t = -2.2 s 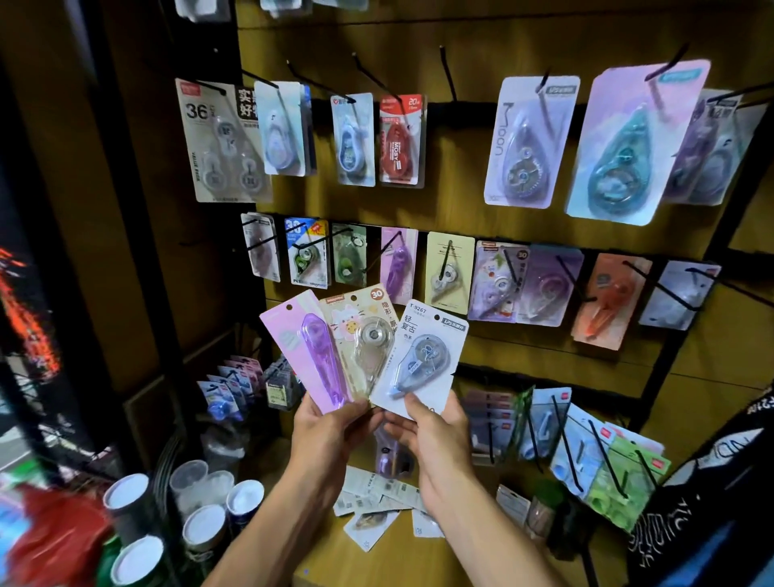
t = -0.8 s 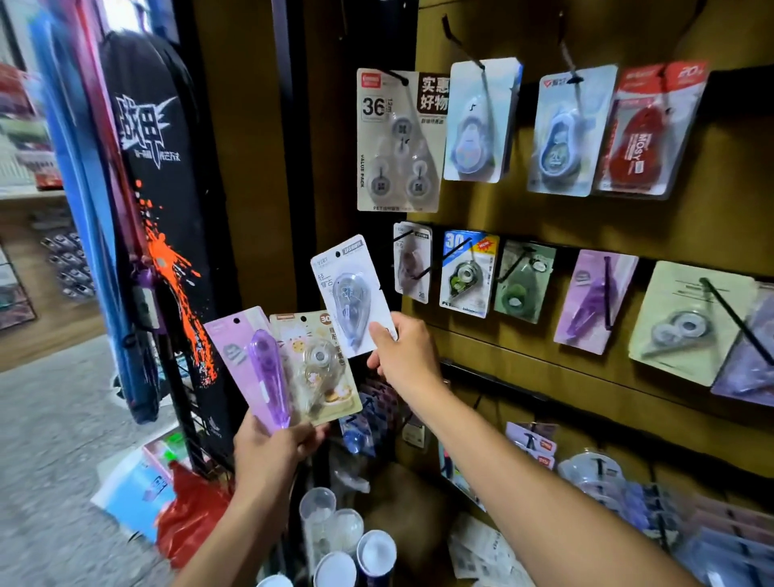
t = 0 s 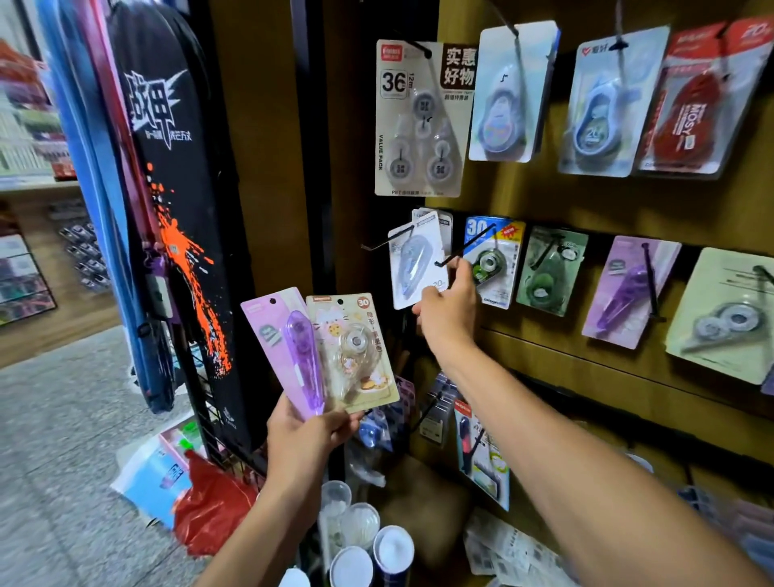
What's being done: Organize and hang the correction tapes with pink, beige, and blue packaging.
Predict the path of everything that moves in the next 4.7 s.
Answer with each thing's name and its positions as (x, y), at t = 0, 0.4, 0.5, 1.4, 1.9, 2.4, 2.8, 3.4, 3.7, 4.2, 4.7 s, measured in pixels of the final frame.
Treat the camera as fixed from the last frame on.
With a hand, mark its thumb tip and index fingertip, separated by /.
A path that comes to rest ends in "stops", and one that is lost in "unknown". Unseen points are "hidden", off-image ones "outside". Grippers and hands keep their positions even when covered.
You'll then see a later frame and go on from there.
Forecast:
correction tape on beige cartoon card: (353, 352) (365, 351) (383, 359) (583, 406) outside outside outside (544, 371) (553, 378) (651, 391) outside
purple correction tape on pink card: (290, 352) (296, 354) (308, 362) (508, 421) (711, 414) outside outside (470, 376) (464, 399) (498, 408) (724, 450)
left hand: (341, 418)/(330, 384) (348, 423)/(339, 390) (360, 434)/(352, 401) (587, 514)/(555, 469) outside outside outside (522, 465)/(507, 429) (519, 462)/(498, 439) (553, 488)/(539, 452) outside/(748, 500)
right hand: (436, 292)/(445, 263) (415, 322)/(422, 315) (405, 340)/(389, 351) (638, 497)/(633, 441) outside outside outside (604, 458)/(593, 459) (585, 450)/(578, 422) (707, 476)/(709, 461) outside

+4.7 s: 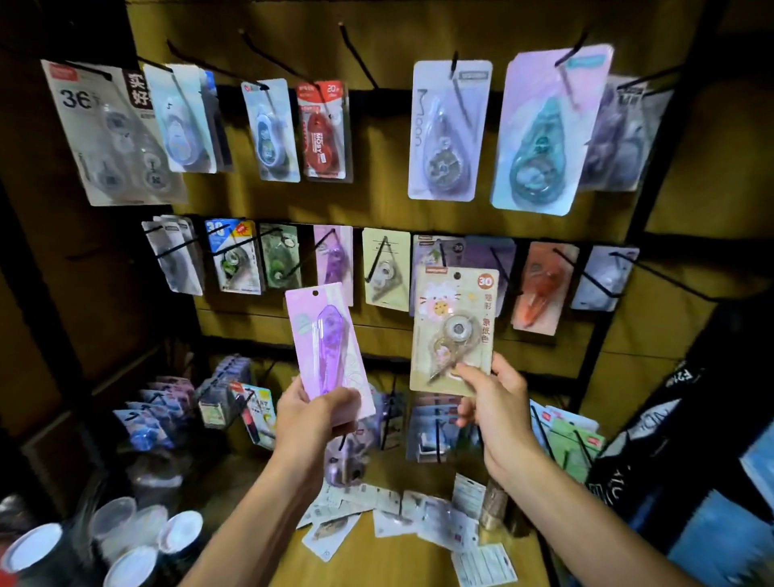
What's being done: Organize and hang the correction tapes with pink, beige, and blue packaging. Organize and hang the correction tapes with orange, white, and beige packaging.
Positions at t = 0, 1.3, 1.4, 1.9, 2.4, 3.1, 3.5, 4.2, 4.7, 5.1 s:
correction tape on beige cartoon card: (453, 330) (444, 278) stops
purple correction tape on pink card: (328, 350) (311, 341) (311, 341) (319, 331) (324, 319) (336, 278) stops
white correction tape on lavender card: (447, 526) (447, 526) (447, 526) (447, 526) (447, 526) (447, 526) (447, 526) (432, 518) (418, 543) outside
correction tape on beige cartoon card: hidden hidden hidden hidden hidden hidden hidden hidden (451, 543) outside
tan correction tape on white card: hidden (410, 506) (410, 506) (410, 506) (410, 506) (410, 506) (410, 506) (410, 506) (400, 532) outside
orange correction tape on orange card: (375, 497) (375, 497) (375, 497) (375, 497) (375, 497) (375, 497) (375, 497) (375, 497) (375, 497) (361, 566)
mauve correction tape on white card: (394, 520) (394, 520) (394, 520) (394, 520) (394, 520) (394, 520) (394, 520) (394, 520) (394, 520) outside
left hand: (353, 398)/(343, 376) (324, 391)/(319, 363) (325, 392)/(318, 361) (291, 429)/(281, 396) (277, 436)/(237, 378) (260, 457)/(241, 405) (319, 578)/(299, 527) outside outside outside
right hand: (458, 367)/(457, 355) (445, 320)/(446, 312) (417, 340)/(412, 335) (326, 349)/(316, 352) (325, 329)/(332, 332) (337, 310)/(353, 300) (410, 519)/(410, 513) (429, 552)/(430, 518) (417, 579)/(406, 532) outside

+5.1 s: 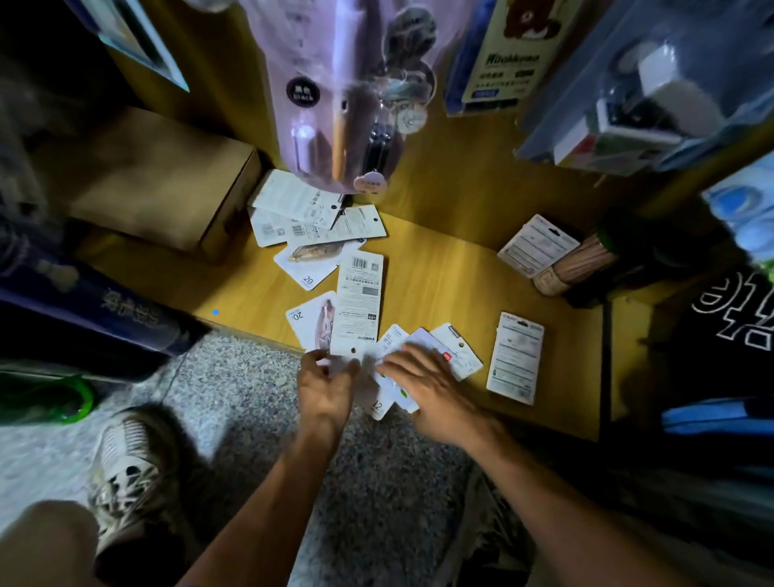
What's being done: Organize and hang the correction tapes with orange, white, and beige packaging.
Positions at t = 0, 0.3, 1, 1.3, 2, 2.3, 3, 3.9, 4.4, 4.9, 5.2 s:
white correction tape on lavender card: (411, 367) (414, 363) (420, 383) (413, 385) (470, 395) (455, 398) (415, 433) hidden hidden hidden hidden
correction tape on beige cartoon card: (450, 353) (456, 351) (452, 363) (442, 365) (516, 369) (494, 361) (437, 311) hidden hidden hidden hidden
tan correction tape on white card: (385, 370) (384, 373) (384, 376) (378, 377) (439, 361) (422, 370) (332, 396) hidden hidden hidden hidden
orange correction tape on orange card: (358, 304) (359, 303) (368, 301) (375, 300) (397, 334) (403, 353) (246, 373) hidden hidden hidden hidden
left hand: (357, 367)/(334, 355) (358, 364)/(324, 362) (363, 345)/(333, 320) (356, 347)/(327, 322) (370, 364)/(365, 358) (383, 388)/(377, 361) (343, 465)/(331, 414) unknown
right hand: (417, 405)/(379, 366) (417, 405)/(395, 354) (424, 394)/(432, 402) (394, 380)/(385, 396) (452, 392)/(446, 387) (444, 401)/(442, 391) (396, 453)/(396, 388) unknown

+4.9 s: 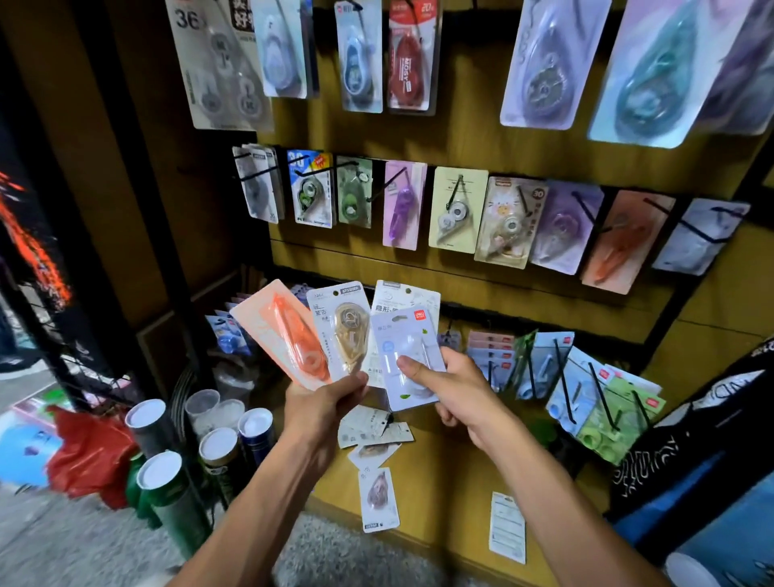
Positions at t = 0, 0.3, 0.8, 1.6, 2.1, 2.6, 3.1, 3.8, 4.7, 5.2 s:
white correction tape on lavender card: (409, 357) (419, 317) (577, 319) outside (731, 242) (711, 238) stops
correction tape on beige cartoon card: (405, 306) (414, 272) (533, 300) (651, 316) (639, 306) (616, 316) (607, 313) (557, 297) (538, 268) (529, 231)
tan correction tape on white card: (343, 330) (352, 300) (470, 293) (558, 298) (549, 287) (532, 297) (531, 301) (451, 297) stops
orange correction tape on orange card: (285, 334) (298, 308) (422, 297) (506, 293) (498, 280) (481, 289) (476, 288) (385, 289) (383, 293) (386, 284)
left hand: (364, 378)/(350, 364) (378, 341)/(364, 330) (499, 340)/(488, 333) (586, 349)/(563, 330) (570, 336)/(552, 313) (552, 346)/(539, 332) (555, 354)/(539, 332) (458, 331)/(446, 329) (451, 336)/(438, 330) (449, 328)/(437, 320)
right hand: (402, 355)/(407, 355) (435, 343)/(434, 332) (610, 350)/(602, 356) outside (739, 274)/(726, 274) (621, 345)/(658, 278) (572, 335)/(579, 316) (562, 328)/(556, 324) (548, 304)/(545, 300) (550, 272)/(551, 249)

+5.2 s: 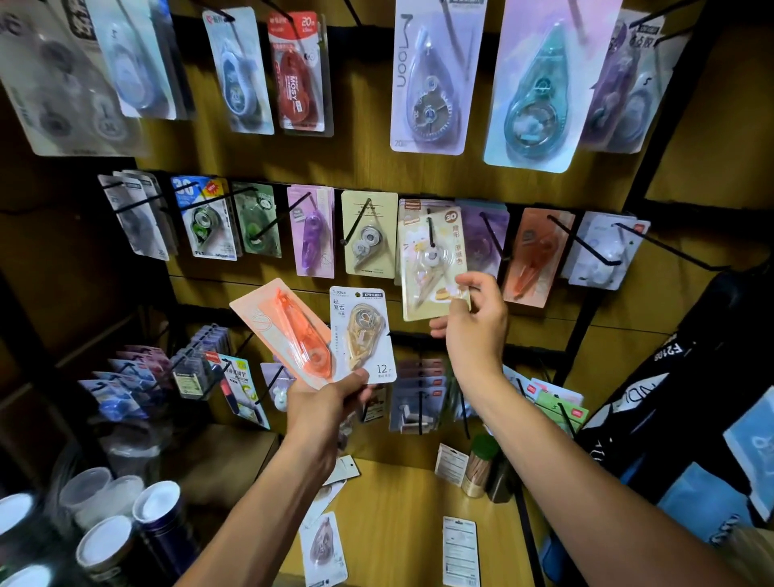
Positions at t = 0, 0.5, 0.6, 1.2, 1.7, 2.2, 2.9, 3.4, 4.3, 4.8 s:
correction tape on beige cartoon card: (433, 263) (426, 246) stops
tan correction tape on white card: (362, 335) (359, 337) (372, 351) (405, 322) (347, 383) (382, 348) (366, 343) (356, 329) (490, 312) (434, 308)
orange correction tape on orange card: (288, 330) (286, 327) (306, 333) (336, 381) (313, 430) (330, 369) (299, 330) (277, 319) (348, 330) (296, 334)
left hand: (363, 373)/(351, 363) (356, 380)/(346, 364) (367, 383)/(360, 367) (324, 390)/(314, 385) (292, 351)/(310, 351) (353, 394)/(339, 368) (341, 395)/(331, 370) (323, 385)/(312, 358) (359, 363)/(359, 352) (311, 367)/(313, 358)
right hand: (462, 302)/(460, 278) (405, 304)/(419, 289) (373, 344)/(382, 331) (407, 332)/(410, 321) (349, 391)/(349, 384) (380, 350)/(384, 353) (378, 389)/(371, 358) (369, 369)/(362, 370) (500, 361)/(486, 371) (446, 355)/(434, 362)

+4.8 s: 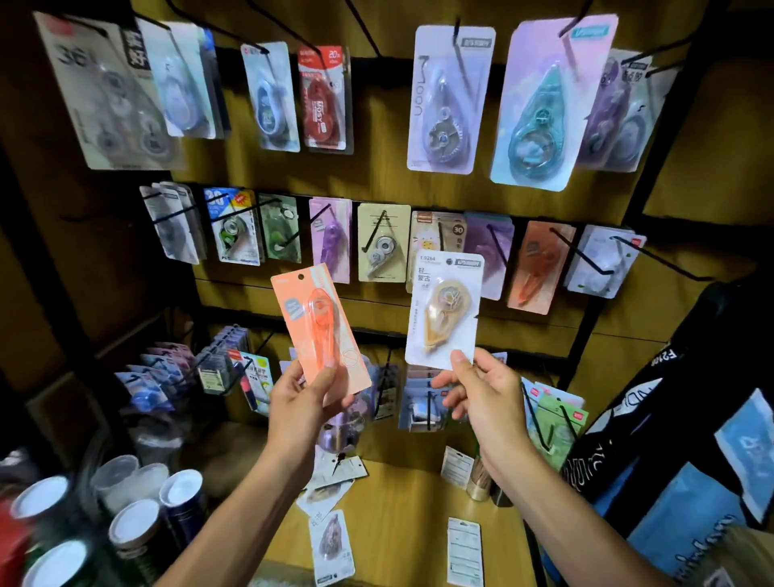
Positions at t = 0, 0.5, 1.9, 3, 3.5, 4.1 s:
tan correction tape on white card: (444, 310) (379, 301) (259, 289) (104, 260) (159, 229) (164, 221)
orange correction tape on orange card: (319, 332) (260, 329) (130, 318) (36, 337) (33, 331) (107, 330)
left hand: (333, 361)/(334, 353) (276, 363)/(278, 352) (145, 345)/(148, 341) (52, 362)/(57, 353) (49, 356)/(55, 348) (115, 359)/(128, 349)
right hand: (454, 353)/(443, 359) (391, 342)/(383, 352) (265, 318)/(260, 336) (109, 281)/(106, 301) (157, 252)/(143, 241) (138, 342)/(129, 340)

